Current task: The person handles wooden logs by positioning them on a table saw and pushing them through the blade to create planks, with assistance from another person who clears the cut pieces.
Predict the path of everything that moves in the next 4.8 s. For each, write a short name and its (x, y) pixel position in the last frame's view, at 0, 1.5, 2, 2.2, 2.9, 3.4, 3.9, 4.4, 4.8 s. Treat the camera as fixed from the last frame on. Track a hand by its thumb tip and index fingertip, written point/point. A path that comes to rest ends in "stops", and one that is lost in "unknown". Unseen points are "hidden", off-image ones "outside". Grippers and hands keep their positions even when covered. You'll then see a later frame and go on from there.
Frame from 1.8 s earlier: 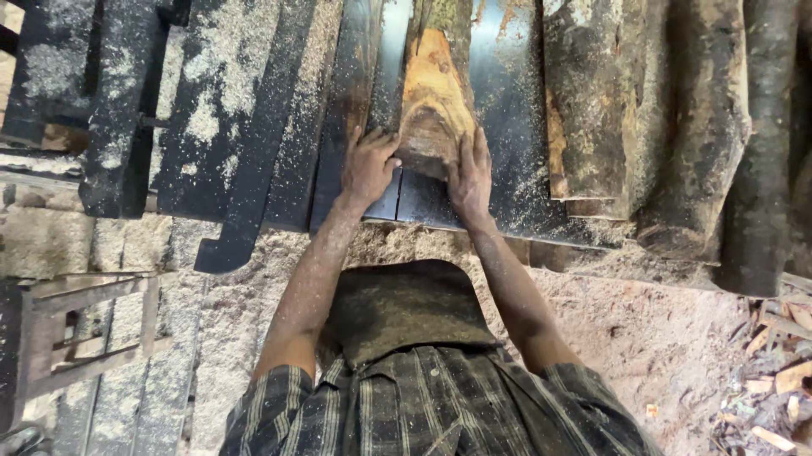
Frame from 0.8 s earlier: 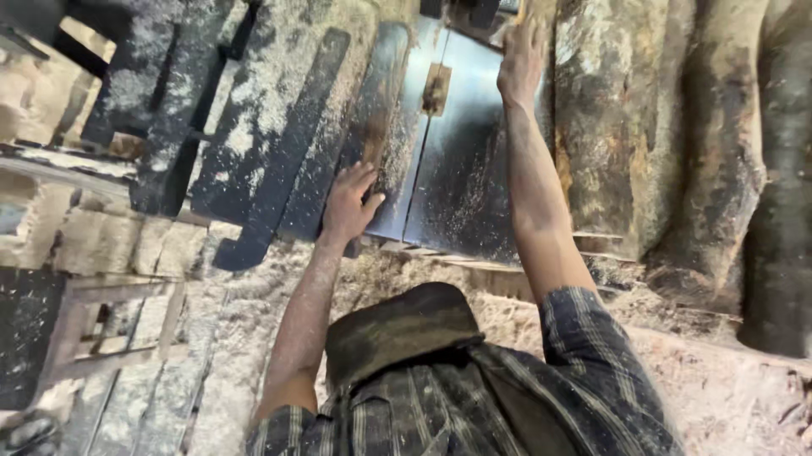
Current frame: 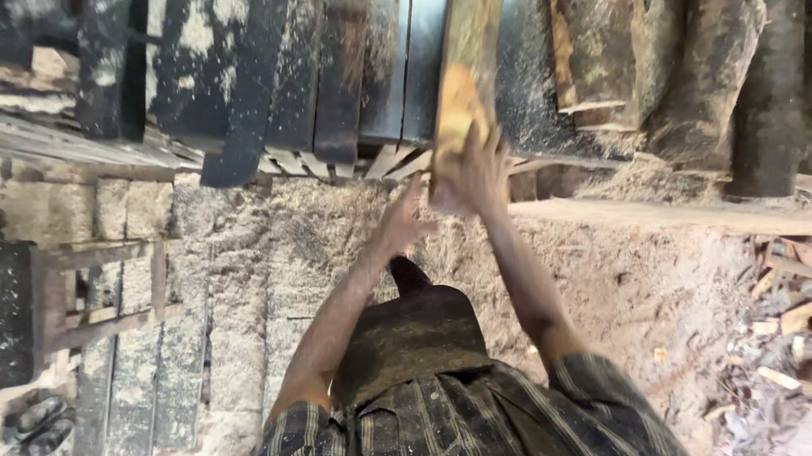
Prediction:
log slab with orange cut face: (467, 95) outside (570, 62) (570, 62) hidden hidden hidden hidden hidden
dark bark slab with white patches: (596, 53) (596, 53) (554, 74) (549, 124) (443, 174) (439, 125) (443, 67) (447, 24) (450, 4)
left hand: (438, 224)/(419, 174) (385, 74)/(367, 29) (417, 153)/(397, 115) (468, 207)/(452, 171) (412, 328)/(399, 278) (418, 267)/(400, 224) (418, 201)/(402, 157) (420, 138)/(409, 99) (405, 129)/(387, 92)
right hand: (447, 162)/(475, 113) (484, 44)/outside (544, 90)/(584, 82) (520, 180)/(535, 174) (424, 335)/(460, 260) (427, 275)/(465, 199) (429, 204)/(467, 124) (435, 128)/(466, 76) (450, 92)/(469, 66)

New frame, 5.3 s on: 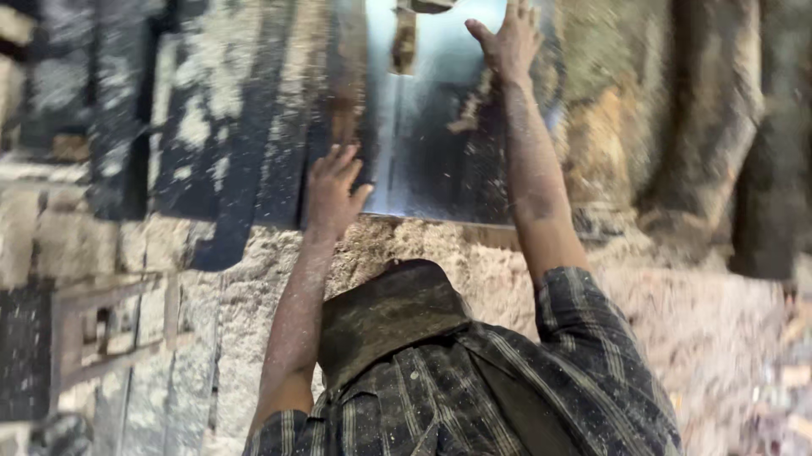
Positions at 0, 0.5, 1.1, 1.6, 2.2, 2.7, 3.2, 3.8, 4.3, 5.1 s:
greenish bark slab with orange end: (601, 108) (561, 162) (410, 280) (388, 249) (391, 161) (414, 72) (531, 160) (531, 160) (531, 160) (591, 134)
narrow lichen-speckled slab: hidden hidden hidden (607, 127) (607, 127) (607, 127) (595, 115) (420, 224) (391, 171) (383, 58)
left hand: (373, 192)/(362, 166) (438, 211)/(421, 173) (398, 404)/(384, 354) (389, 355)/(359, 299) (395, 285)/(383, 248) (405, 147)/(400, 107) (391, 218)/(366, 207) (405, 369)/(383, 320) (372, 291)/(361, 267) (378, 102)/(366, 68)
right hand: (474, 26)/outside (517, 156)/(578, 139) (403, 386)/(448, 324) (390, 333)/(435, 274) (413, 235)/(439, 200) (424, 87)/(447, 59) (571, 144)/(630, 115) (392, 316)/(441, 265) (371, 232)/(409, 182) (567, 174)/(628, 132)

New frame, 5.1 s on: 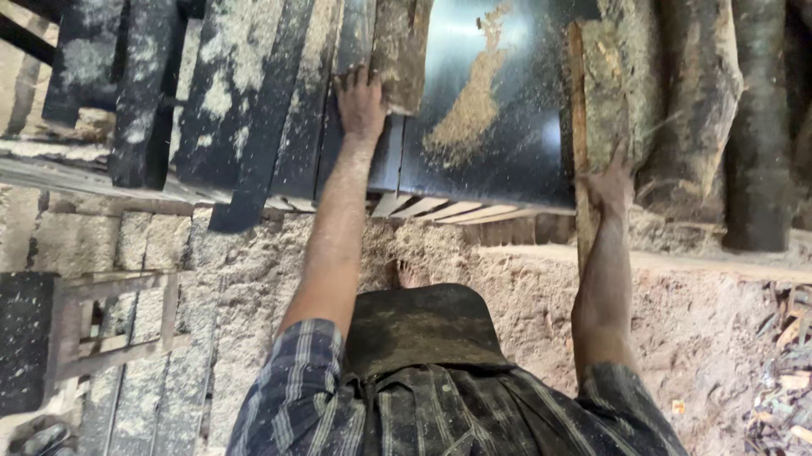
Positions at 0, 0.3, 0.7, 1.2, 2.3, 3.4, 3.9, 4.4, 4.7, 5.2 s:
greenish bark slab with orange end: (601, 127) (566, 163) (417, 245) (382, 242) (387, 141) (385, 39) (419, 40) hidden hidden hidden
narrow lichen-speckled slab: (401, 57) (399, 89) (399, 89) (399, 89) hidden hidden hidden hidden hidden hidden
long crooked log: (695, 108) (695, 108) (695, 108) (695, 108) (695, 108) (695, 108) (695, 108) (695, 108) (721, 126) (765, 156)
left hand: (393, 101)/(383, 68) (482, 246)/(470, 203) (397, 377)/(374, 314) (359, 386)/(338, 327) (371, 283)/(354, 247) (377, 100)/(348, 50) (308, 106)/(304, 72) (248, 21)/outside (217, 10)/(211, 7) outside
right hand: (573, 175)/(631, 136) (532, 185)/(587, 149) (400, 261)/(443, 226) (375, 281)/(411, 238) (368, 220)/(397, 163) (461, 113)/(497, 90) (411, 179)/(424, 143) (445, 300)/(462, 286) (437, 362)/(452, 357) (428, 384)/(428, 375)

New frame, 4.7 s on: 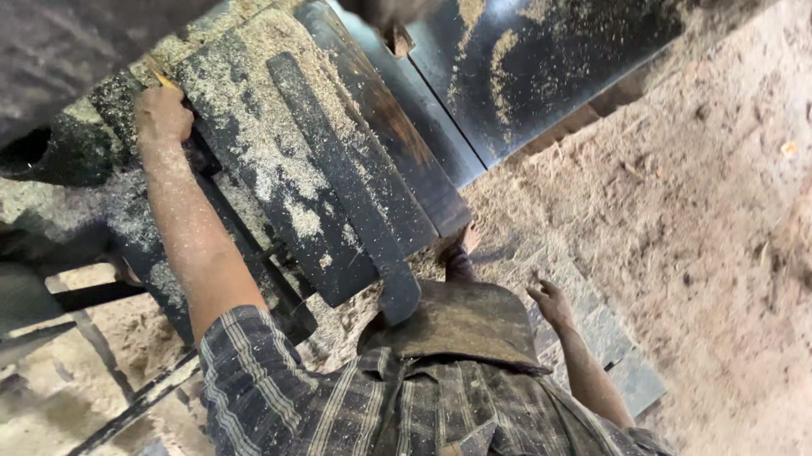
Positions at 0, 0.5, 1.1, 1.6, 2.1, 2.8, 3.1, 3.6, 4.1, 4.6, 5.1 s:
long crooked log: outside outside outside outside (618, 117) (529, 228) (510, 218) (502, 210) (499, 194) (487, 170) (458, 128)
left hand: (183, 107)/(179, 107) (163, 103)/(171, 99) (263, 121)/(242, 102) (591, 17)/outside (632, 237)/(572, 192) (553, 336)/(554, 312) (557, 336)/(545, 311) (551, 328)/(537, 301) (553, 324)/(534, 293) (528, 285)/(520, 267) (496, 213)/(485, 201)
right hand: (522, 280)/(536, 270) (526, 304)/(524, 297) outside outside (644, 201)/(611, 177) (598, 353)/(585, 268) (590, 347)/(571, 266) (574, 335)/(564, 262) (577, 330)/(562, 257) (557, 295)/(545, 224) (522, 220)/(508, 156)

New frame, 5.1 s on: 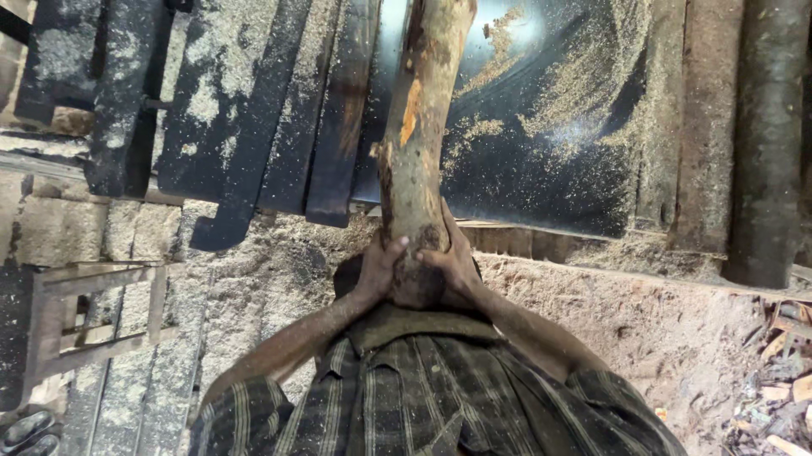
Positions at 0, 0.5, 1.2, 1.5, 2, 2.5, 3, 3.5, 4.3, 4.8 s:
long crooked log: (419, 146) (425, 104) (439, 42) (450, 4) outside (552, 18) (496, 175) (426, 284) (432, 262) (439, 221)
left hand: (402, 240)/(402, 226) (418, 155)/(409, 154) (421, 89)/(411, 93) (410, 134)/(390, 112) (414, 132)/(390, 101) (420, 150)/(393, 124) (454, 231)/(444, 219) (398, 400)/(402, 367) (410, 395)/(388, 345) (428, 341)/(392, 294)
right hand: (420, 260)/(445, 200) (429, 175)/(451, 125) (450, 45)/(470, 14) outside outside (657, 36)/(647, 47) (468, 192)/(516, 140) (414, 444)/(447, 351) (416, 439)/(450, 345) (424, 381)/(456, 296)

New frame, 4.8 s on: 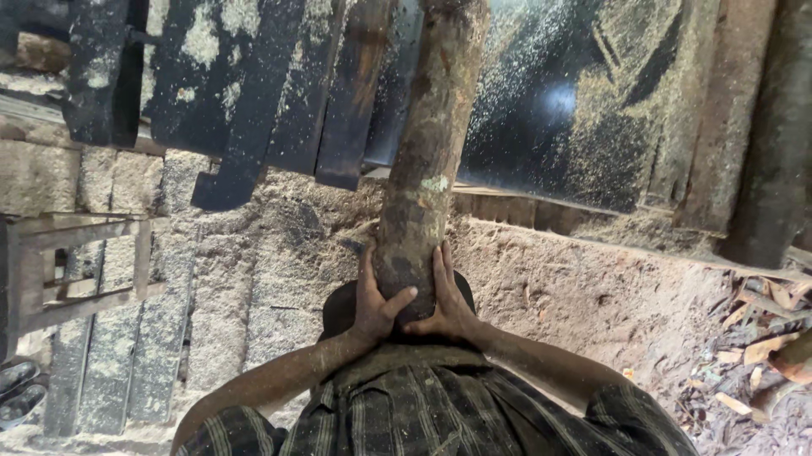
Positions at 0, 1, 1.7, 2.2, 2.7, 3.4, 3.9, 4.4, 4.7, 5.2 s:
long crooked log: (429, 162) (442, 39) outside outside (526, 57) (368, 227) (368, 187) (376, 72) (376, 49) (397, 74)
left hand: (411, 293)/(374, 242) (435, 107)/(396, 67) (421, 78)/(395, 51) (434, 88)/(400, 49) (435, 189)/(400, 150) (348, 402)/(331, 331) (346, 358)/(327, 292) (356, 226)/(331, 173) (352, 177)/(326, 134) (373, 252)/(351, 217)
right hand: (406, 332)/(444, 246) (426, 154)/(468, 76) outside outside (502, 53)/(562, 3) (334, 309)/(388, 240) (333, 270)/(394, 206) (342, 151)/(406, 97) (340, 102)/(405, 52) (411, 202)/(424, 176)

